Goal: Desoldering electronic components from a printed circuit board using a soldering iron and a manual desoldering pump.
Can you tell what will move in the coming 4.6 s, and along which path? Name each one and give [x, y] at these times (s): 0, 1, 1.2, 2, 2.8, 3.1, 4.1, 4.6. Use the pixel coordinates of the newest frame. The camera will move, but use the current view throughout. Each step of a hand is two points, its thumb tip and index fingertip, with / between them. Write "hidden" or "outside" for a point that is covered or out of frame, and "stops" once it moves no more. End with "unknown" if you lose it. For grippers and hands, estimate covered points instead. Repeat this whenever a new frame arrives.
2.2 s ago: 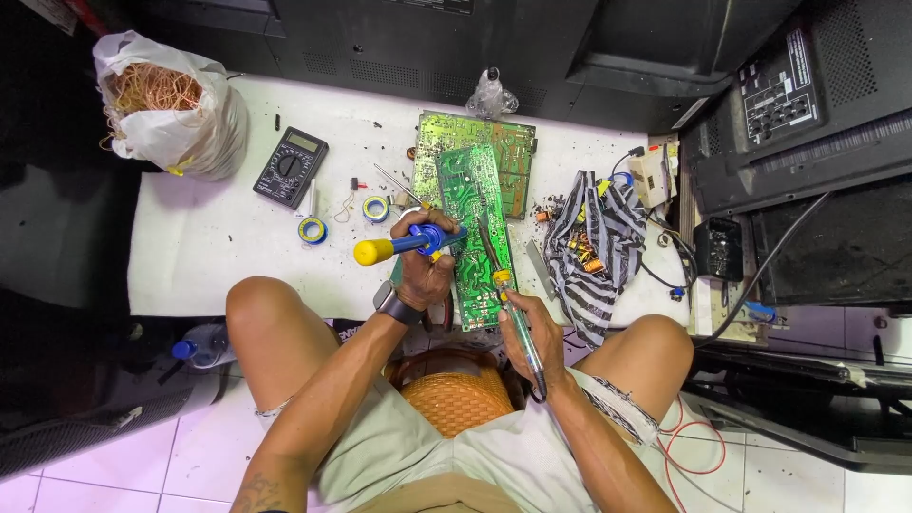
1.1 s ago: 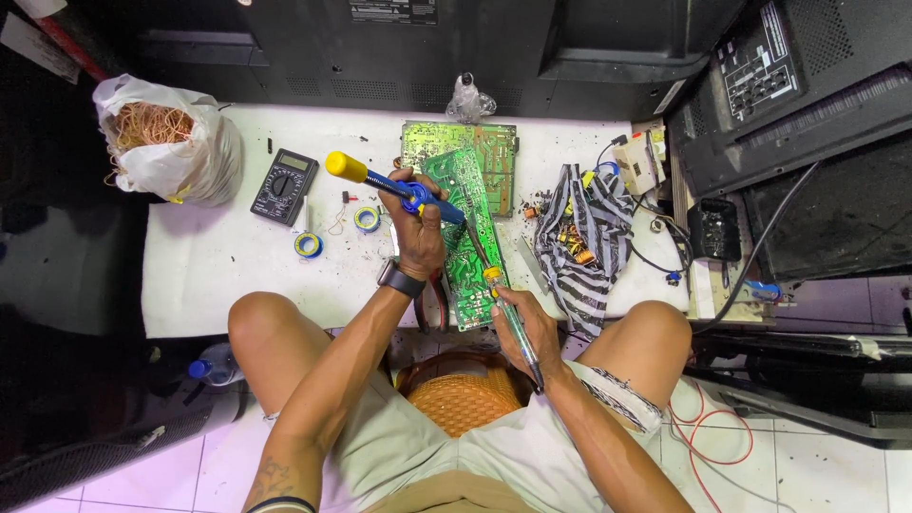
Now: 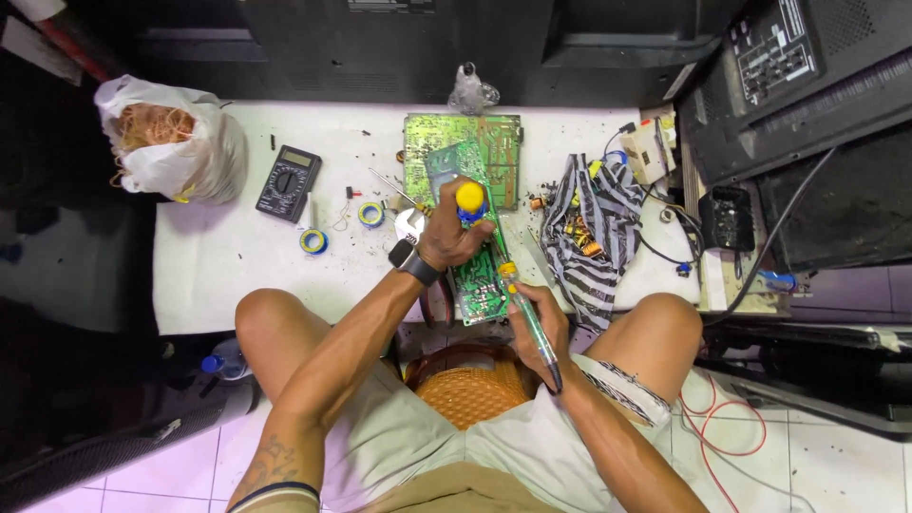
blue and yellow desoldering pump: [472, 208] [433, 210] [431, 208] [439, 212] [488, 275] [483, 271] [448, 210] [447, 209]
left hand: [492, 223]/[475, 192] [455, 232]/[437, 218] [448, 229]/[435, 217] [449, 239]/[437, 219] [481, 300]/[482, 277] [482, 295]/[478, 274] [457, 238]/[443, 216] [457, 237]/[444, 215]
right hand: [514, 303]/[517, 286] [518, 292]/[525, 273] [520, 294]/[527, 275] [511, 299]/[519, 280] [507, 292]/[505, 284] [517, 287]/[514, 284] [531, 292]/[532, 277] [528, 290]/[529, 276]

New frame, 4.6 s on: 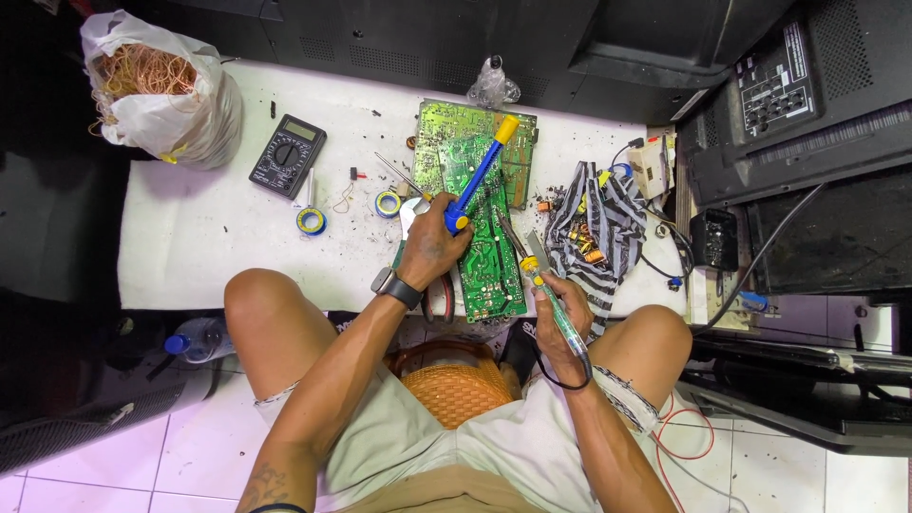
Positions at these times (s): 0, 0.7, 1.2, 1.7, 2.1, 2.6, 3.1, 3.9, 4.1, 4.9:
right hand: [542, 290]/[543, 276] [544, 290]/[544, 278] [547, 290]/[546, 276] [544, 288]/[542, 276] [544, 290]/[544, 277] [545, 290]/[544, 278] [544, 291]/[544, 277] [546, 291]/[545, 279] [549, 288]/[548, 275] [554, 276]/[555, 261]

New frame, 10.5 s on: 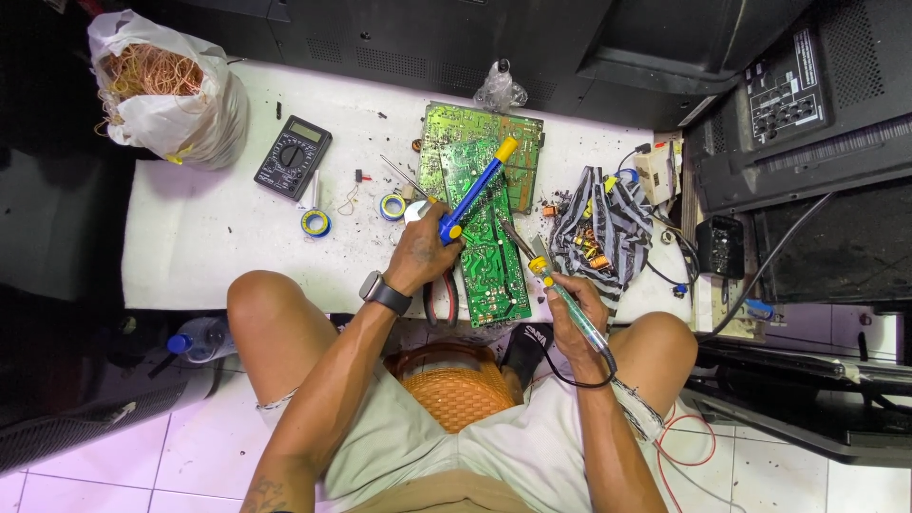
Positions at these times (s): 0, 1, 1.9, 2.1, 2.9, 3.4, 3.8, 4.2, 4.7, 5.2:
blue and yellow desoldering pump: [457, 214] [470, 235] [490, 385] [491, 395] [517, 321] [442, 213] [444, 229] stops
soldering iron with clear handle and yellow collar: [551, 284] [603, 274] [593, 325] [571, 350] [646, 287] [559, 287] stops
left hand: [461, 246]/[455, 218] [464, 258]/[465, 238] [516, 435]/[497, 374] [531, 438]/[517, 390] [535, 364]/[519, 312] [472, 240]/[451, 187] [471, 256]/[453, 199] stops
right hand: [554, 287]/[555, 277] [607, 282]/[606, 267] [600, 343]/[593, 317] [576, 366]/[567, 340] [654, 302]/[651, 284] [559, 292]/[559, 276] stops

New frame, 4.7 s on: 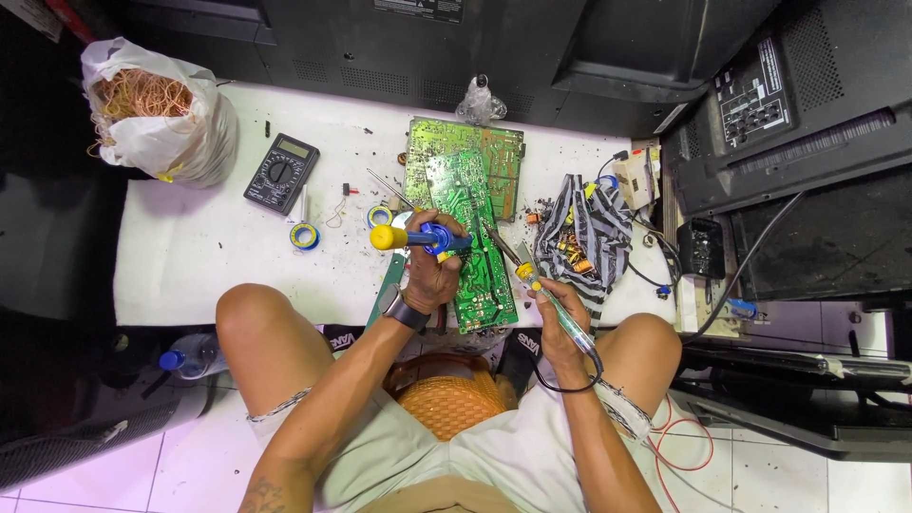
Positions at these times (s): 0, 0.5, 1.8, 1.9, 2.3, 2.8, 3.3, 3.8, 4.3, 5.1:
blue and yellow desoldering pump: [428, 239] [428, 239] [427, 238] [427, 238] [429, 239] [428, 240] [429, 241] [430, 241] [431, 242] [449, 271]
soldering iron with clear handle and yellow collar: [539, 289] [537, 289] [549, 282] [549, 282] [549, 282] [537, 288] [534, 289] [529, 292] [532, 292] [534, 308]
left hand: [455, 264]/[437, 212] [455, 262]/[437, 211] [454, 262]/[436, 211] [453, 263]/[435, 211] [453, 262]/[435, 211] [455, 264]/[437, 211] [455, 265]/[437, 211] [455, 265]/[438, 213] [456, 265]/[439, 213] [479, 292]/[454, 242]
right hand: [540, 294]/[538, 280] [539, 294]/[537, 281] [556, 286]/[552, 272] [554, 285]/[551, 270] [554, 284]/[552, 270] [535, 295]/[535, 279] [534, 295]/[534, 281] [529, 299]/[531, 285] [533, 298]/[533, 285] [530, 311]/[532, 289]

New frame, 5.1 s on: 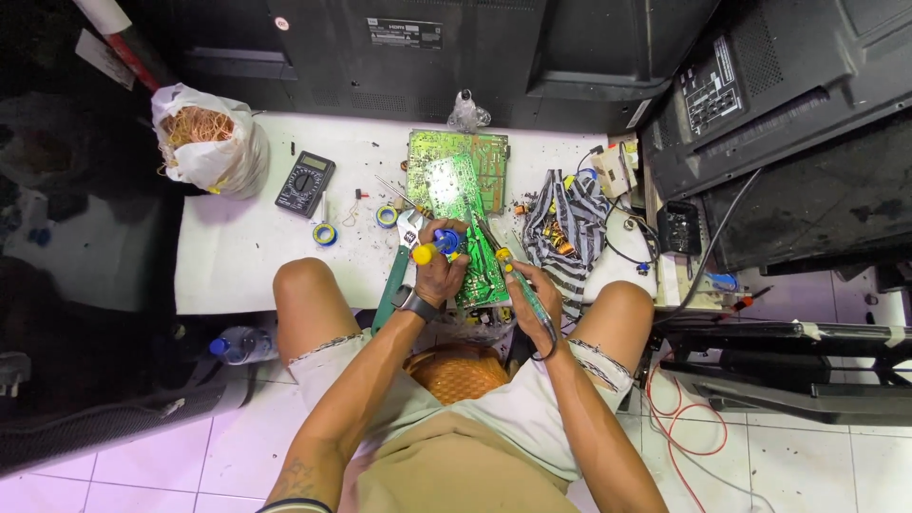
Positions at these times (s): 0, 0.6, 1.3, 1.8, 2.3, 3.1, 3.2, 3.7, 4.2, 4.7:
blue and yellow desoldering pump: [443, 244] [444, 233] [450, 241] [435, 234] [430, 231] [428, 223] [428, 223] [430, 201] [445, 187] [481, 206]
soldering iron with clear handle and yellow collar: [514, 274] [512, 269] [532, 252] [515, 264] stops
left hand: [466, 258]/[446, 221] [467, 250]/[453, 215] [473, 255]/[456, 218] [457, 249]/[441, 213] [453, 245]/[436, 209] [447, 238]/[432, 203] [448, 238]/[432, 203] [451, 214]/[435, 182] [464, 198]/[449, 170] [500, 218]/[486, 184]
right hand: [510, 275]/[513, 260] [507, 270]/[511, 255] [528, 255]/[530, 244] [509, 270]/[515, 257] stops

